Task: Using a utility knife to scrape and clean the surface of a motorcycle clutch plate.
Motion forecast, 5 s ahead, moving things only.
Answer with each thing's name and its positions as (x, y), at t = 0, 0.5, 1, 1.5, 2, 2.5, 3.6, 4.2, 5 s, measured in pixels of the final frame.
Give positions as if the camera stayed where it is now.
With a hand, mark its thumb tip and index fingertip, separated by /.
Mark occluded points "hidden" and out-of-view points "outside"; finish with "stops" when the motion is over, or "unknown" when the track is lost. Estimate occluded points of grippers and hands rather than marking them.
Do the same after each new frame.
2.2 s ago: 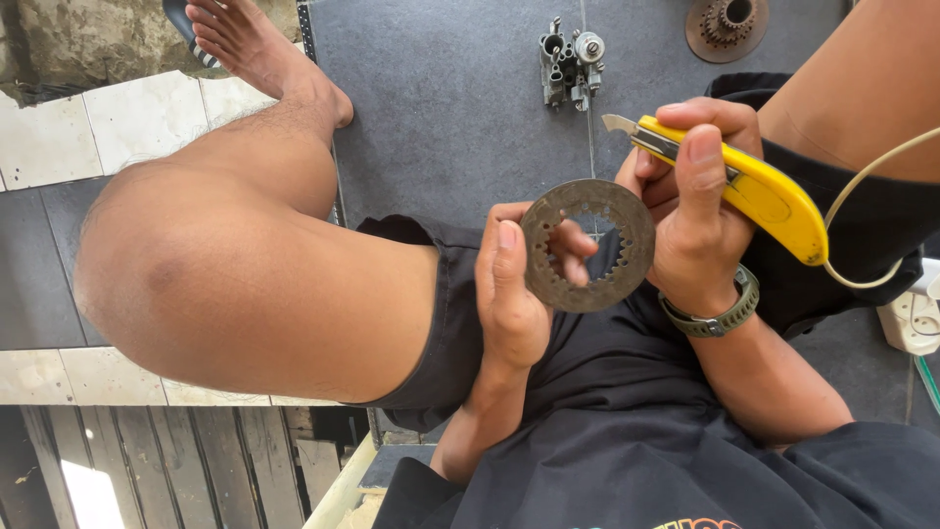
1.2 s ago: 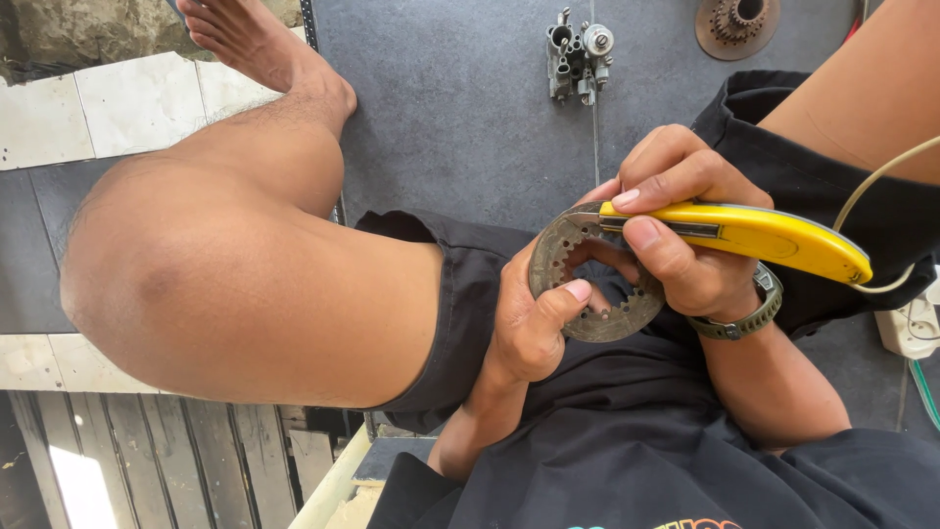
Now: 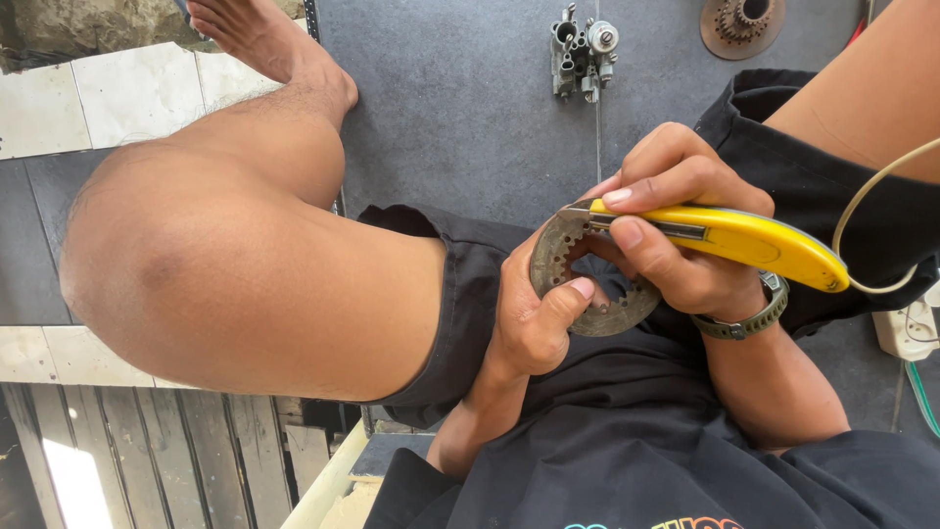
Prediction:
toothed metal clutch plate: (596, 269) (594, 269) (592, 267) (591, 268) (596, 268) (601, 265) (587, 264) (586, 265) (590, 242)
yellow utility knife: (712, 234) (708, 232) (702, 235) (699, 238) (716, 230) (732, 222) (693, 256) (692, 251) (720, 214)
left hand: (582, 295)/(607, 200) (582, 297)/(611, 199) (574, 292)/(603, 205) (577, 295)/(602, 204) (586, 298)/(612, 202) (604, 310)/(619, 190) (588, 311)/(608, 235) (597, 302)/(612, 236) (514, 213)/(574, 205)
right hand: (621, 229)/(622, 211) (614, 225)/(620, 205) (611, 227)/(612, 210) (602, 233)/(606, 218) (625, 218)/(624, 203) (642, 208)/(647, 189) (604, 239)/(610, 221) (606, 235)/(617, 214) (614, 196)/(650, 155)

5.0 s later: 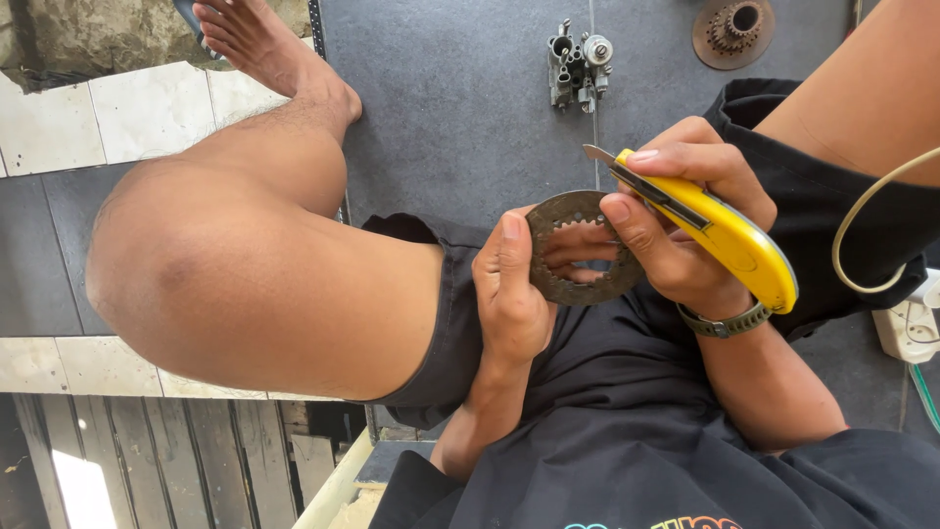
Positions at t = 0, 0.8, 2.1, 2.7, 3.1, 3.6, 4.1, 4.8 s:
toothed metal clutch plate: (583, 248) (586, 257) (583, 256) (582, 254) (580, 251) (590, 222) (587, 235) (587, 255)
yellow utility knife: (708, 220) (718, 211) (714, 213) (712, 209) (713, 206) (729, 204) (728, 211) (710, 242)
left hand: (509, 221)/(568, 212) (522, 247)/(577, 174) (476, 248)/(575, 175) (473, 247)/(573, 171) (533, 283)/(575, 164) (655, 277)/(526, 176) (481, 240)/(583, 169) (491, 248)/(588, 179)
right hand: (605, 204)/(639, 164) (633, 196)/(654, 161) (647, 197)/(655, 159) (650, 191)/(654, 157) (662, 171)/(675, 133) (635, 188)/(662, 150) (637, 180)/(665, 152) (664, 229)/(660, 191)

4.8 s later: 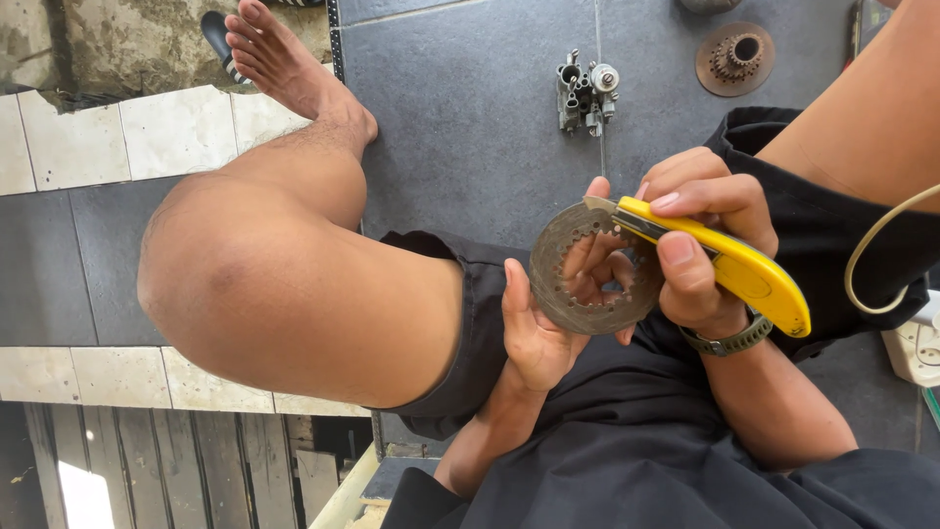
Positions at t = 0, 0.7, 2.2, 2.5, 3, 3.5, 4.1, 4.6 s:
toothed metal clutch plate: (596, 267) (588, 269) (584, 275) (582, 271) (581, 268) stops
yellow utility knife: (715, 256) (689, 263) (682, 282) (690, 283) (696, 291) (724, 285) (773, 236) (744, 263)
left hand: (503, 259)/(597, 195) (502, 255)/(607, 191) (502, 257)/(617, 205) (502, 257)/(612, 201) (515, 263)/(609, 200) (537, 271)/(597, 181) (516, 259)/(597, 184) (499, 252)/(593, 184)
right hand: (672, 242)/(668, 206) (636, 251)/(633, 233) (606, 279)/(617, 258) (615, 281)/(623, 256) (619, 295)/(627, 269) (619, 300)/(626, 263) (733, 251)/(707, 200) (676, 236)/(728, 209)

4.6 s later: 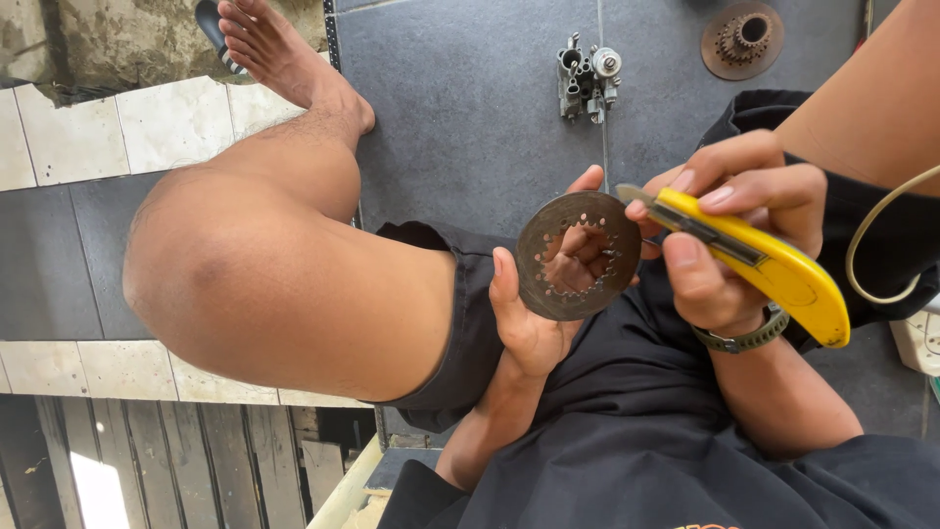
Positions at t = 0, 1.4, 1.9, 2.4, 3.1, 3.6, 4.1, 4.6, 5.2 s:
yellow utility knife: (746, 256) (680, 272) (731, 244) (637, 313) (613, 327) (616, 324) (620, 322) stops
left hand: (496, 246)/(592, 175) (517, 258)/(587, 180) (499, 251)/(579, 173) (480, 244)/(554, 176) (496, 247)/(559, 176) (504, 247)/(570, 178) (504, 249)/(571, 182) (513, 251)/(570, 181) (521, 258)/(557, 192)
right hand: (676, 229)/(730, 200) (608, 256)/(638, 231) (684, 226)/(721, 201) (579, 311)/(576, 268) (551, 325)/(557, 295) (559, 320)/(562, 285) (559, 312)/(569, 281) (558, 287)/(576, 256) (559, 295)/(574, 263)

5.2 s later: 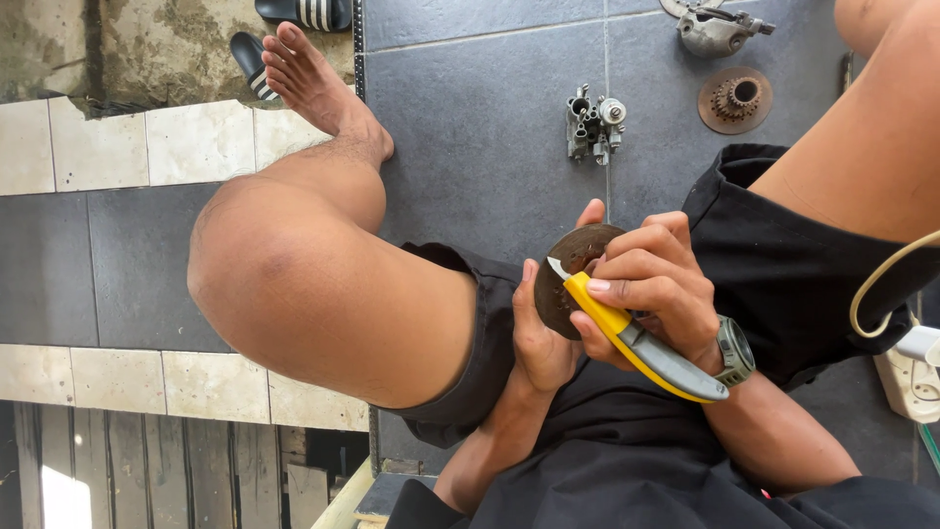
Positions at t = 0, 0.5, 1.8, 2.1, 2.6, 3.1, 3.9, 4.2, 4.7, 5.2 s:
yellow utility knife: (632, 336) (631, 343) (639, 345) (640, 343) (633, 352) (627, 364) (636, 355) (640, 357) (728, 304) (682, 323)
left hand: (533, 277)/(569, 218) (536, 278)/(588, 213) (541, 273)/(593, 205) (544, 272)/(596, 206) (545, 270)/(601, 207) (544, 272)/(604, 206) (540, 271)/(603, 213) (541, 271)/(610, 213) (518, 267)/(612, 222) (535, 270)/(615, 218)
right hand: (571, 310)/(586, 280) (576, 322)/(593, 288) (578, 317)/(602, 284) (577, 318)/(604, 285) (572, 324)/(597, 296) (564, 340)/(587, 309) (575, 325)/(601, 302) (576, 328)/(604, 304) (699, 291)/(690, 259) (606, 285)/(625, 263)

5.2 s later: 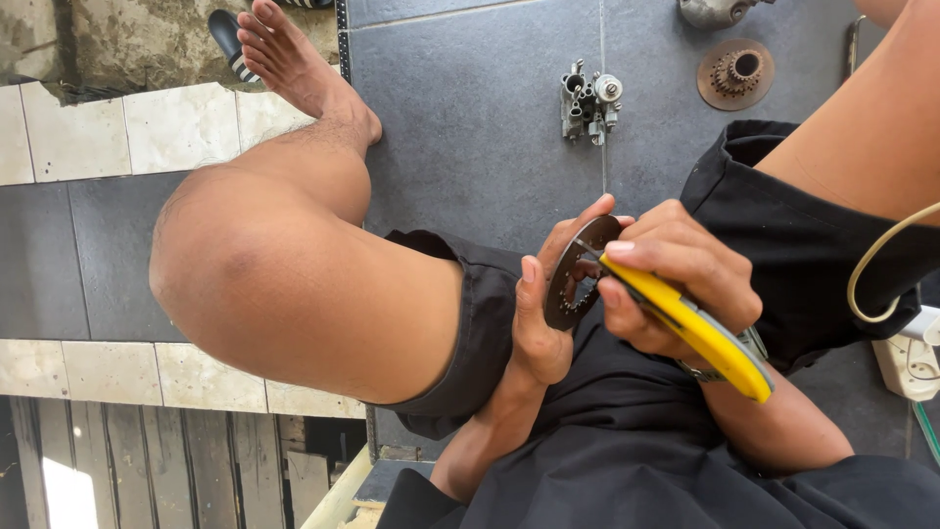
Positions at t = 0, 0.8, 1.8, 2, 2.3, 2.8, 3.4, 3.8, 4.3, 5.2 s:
toothed metal clutch plate: (583, 273) (582, 272) (590, 269) (598, 269) (601, 275) (598, 274) (597, 274) (598, 273) (603, 275) (593, 262)
yellow utility knife: (681, 316) (670, 342) (712, 252) (719, 254) (704, 251) (705, 246) (703, 243) (703, 242) (729, 230) (709, 244)
left hand: (527, 262)/(611, 205) (534, 268)/(608, 207) (525, 265)/(567, 200) (533, 264)/(579, 199) (537, 251)/(577, 220) (480, 261)/(584, 208) (483, 259)/(590, 200) (487, 257)/(589, 203) (527, 248)/(586, 203) (523, 256)/(584, 178)
right hand: (602, 276)/(622, 254) (585, 305)/(597, 288) (643, 198)/(657, 169) (656, 186)/(663, 162) (637, 195)/(645, 167) (631, 191)/(635, 163) (631, 188)/(635, 160) (633, 188)/(639, 158) (662, 180)/(669, 149) (640, 192)/(668, 156)

